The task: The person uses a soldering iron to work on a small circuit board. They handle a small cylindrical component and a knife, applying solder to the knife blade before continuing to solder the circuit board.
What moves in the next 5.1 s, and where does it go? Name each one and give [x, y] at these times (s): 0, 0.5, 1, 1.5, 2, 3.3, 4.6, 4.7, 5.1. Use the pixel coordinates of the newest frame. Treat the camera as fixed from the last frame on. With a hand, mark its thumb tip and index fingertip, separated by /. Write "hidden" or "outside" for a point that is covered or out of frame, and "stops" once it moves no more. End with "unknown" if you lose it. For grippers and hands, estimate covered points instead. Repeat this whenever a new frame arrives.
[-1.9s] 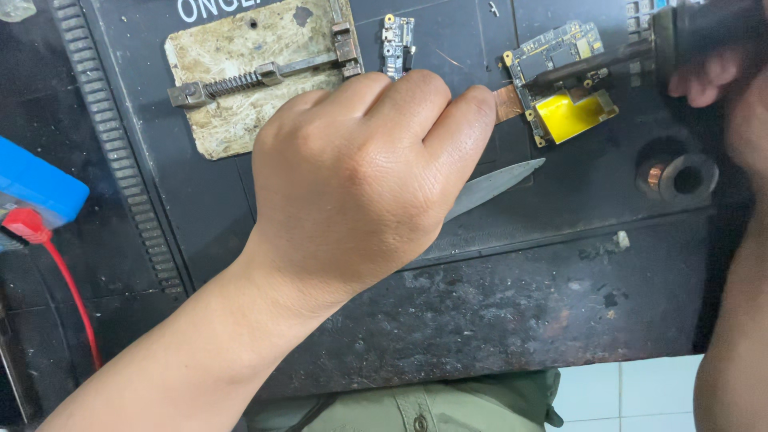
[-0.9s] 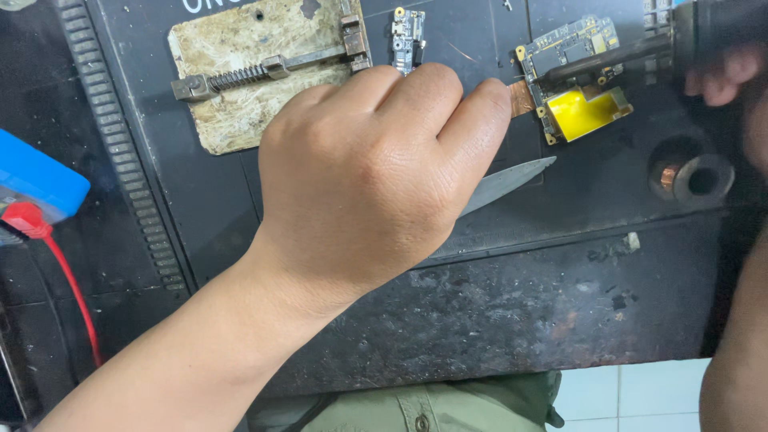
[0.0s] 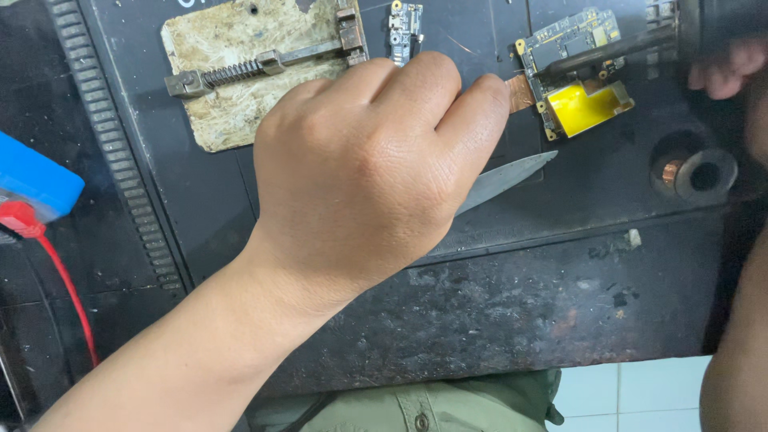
blue-handled soldering iron: [722, 24] [689, 94] [615, 253] [614, 254] [608, 249] [594, 245] [756, 203] [752, 201] outside
left hand: [503, 70]/[435, 153] [484, 76]/[424, 147] [501, 76]/[436, 128] [492, 78]/[445, 112] [497, 72]/[442, 117] [499, 74]/[437, 125] [500, 79]/[426, 134] [500, 80]/[425, 134] [502, 78]/[447, 113]

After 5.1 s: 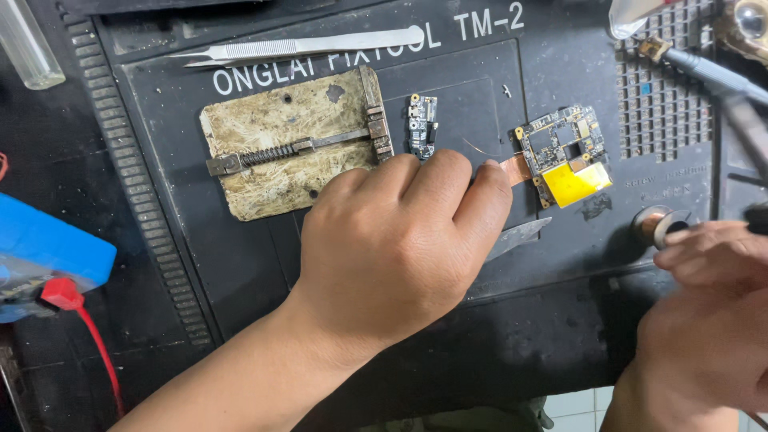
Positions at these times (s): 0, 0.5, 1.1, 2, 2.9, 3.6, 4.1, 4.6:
blue-handled soldering iron: [754, 150] outside outside outside outside outside outside outside
knife with light blue handle: [510, 239] [510, 239] [459, 257] outside outside stops
left hand: [517, 165]/[471, 194] [503, 226]/[512, 255] [410, 281]/[404, 269] outside/[763, 418] [492, 262]/[490, 256] [510, 275]/[505, 269] [508, 275]/[500, 267] [503, 271]/[493, 265]
right hand: [767, 282]/[691, 278] outside/[756, 338] outside outside outside outside outside outside

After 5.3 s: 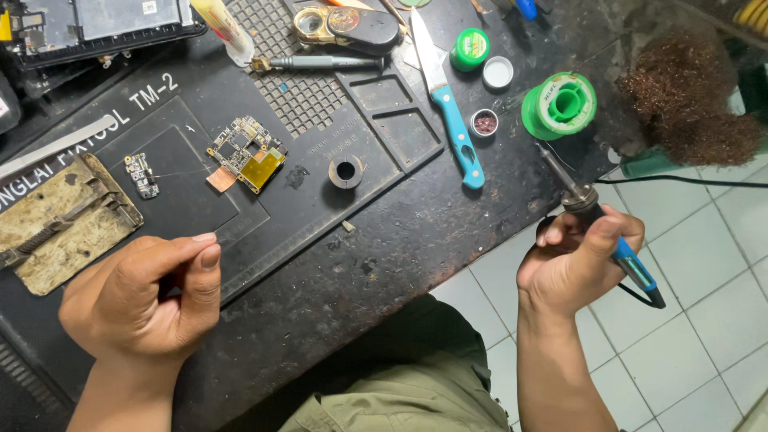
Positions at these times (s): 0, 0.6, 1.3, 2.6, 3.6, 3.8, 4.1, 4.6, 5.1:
blue-handled soldering iron: [606, 234] [655, 212] [625, 123] [635, 123] [639, 128] stops
thin strand of wire: [226, 234] [225, 237] [221, 244] [220, 251] stops
left hand: [207, 244]/[201, 241] [203, 248]/[201, 244] [198, 252]/[195, 251] stops
right hand: [611, 222]/[601, 220] [637, 178]/[641, 176] [625, 91]/[602, 109] [597, 92]/[585, 113] [591, 100]/[574, 117] stops

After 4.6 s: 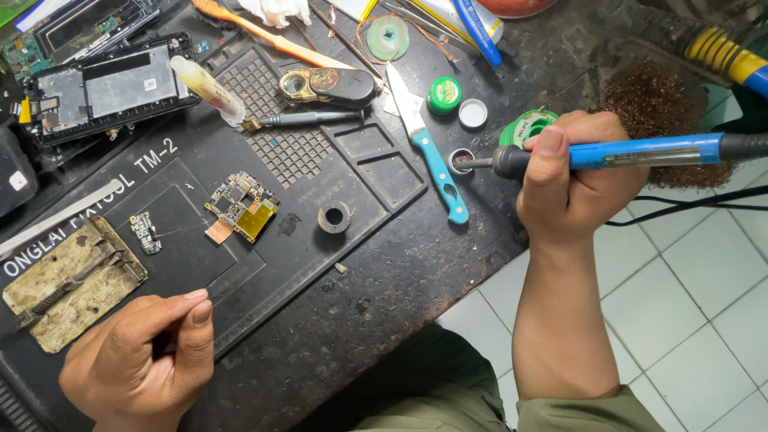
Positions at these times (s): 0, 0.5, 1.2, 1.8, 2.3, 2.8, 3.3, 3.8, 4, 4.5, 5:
blue-handled soldering iron: [602, 155] [603, 155] [604, 156] [605, 153] [636, 161] [595, 167] [567, 160] stops
thin strand of wire: [217, 293] [217, 292] [217, 293] [215, 293] [217, 293] [218, 296] [212, 309] stops
left hand: [201, 299]/[194, 299] [201, 299]/[195, 298] [204, 303]/[195, 298] [196, 301]/[192, 298] [196, 302]/[195, 299] [197, 303]/[193, 300] [184, 310]/[182, 307] stops
right hand: [553, 132]/[544, 146] [553, 132]/[546, 145] [552, 130]/[550, 143] [593, 127]/[574, 139] [700, 150]/[645, 137] [595, 136]/[587, 153] [581, 130]/[574, 151] [584, 126]/[572, 152] [578, 127]/[568, 148] stops

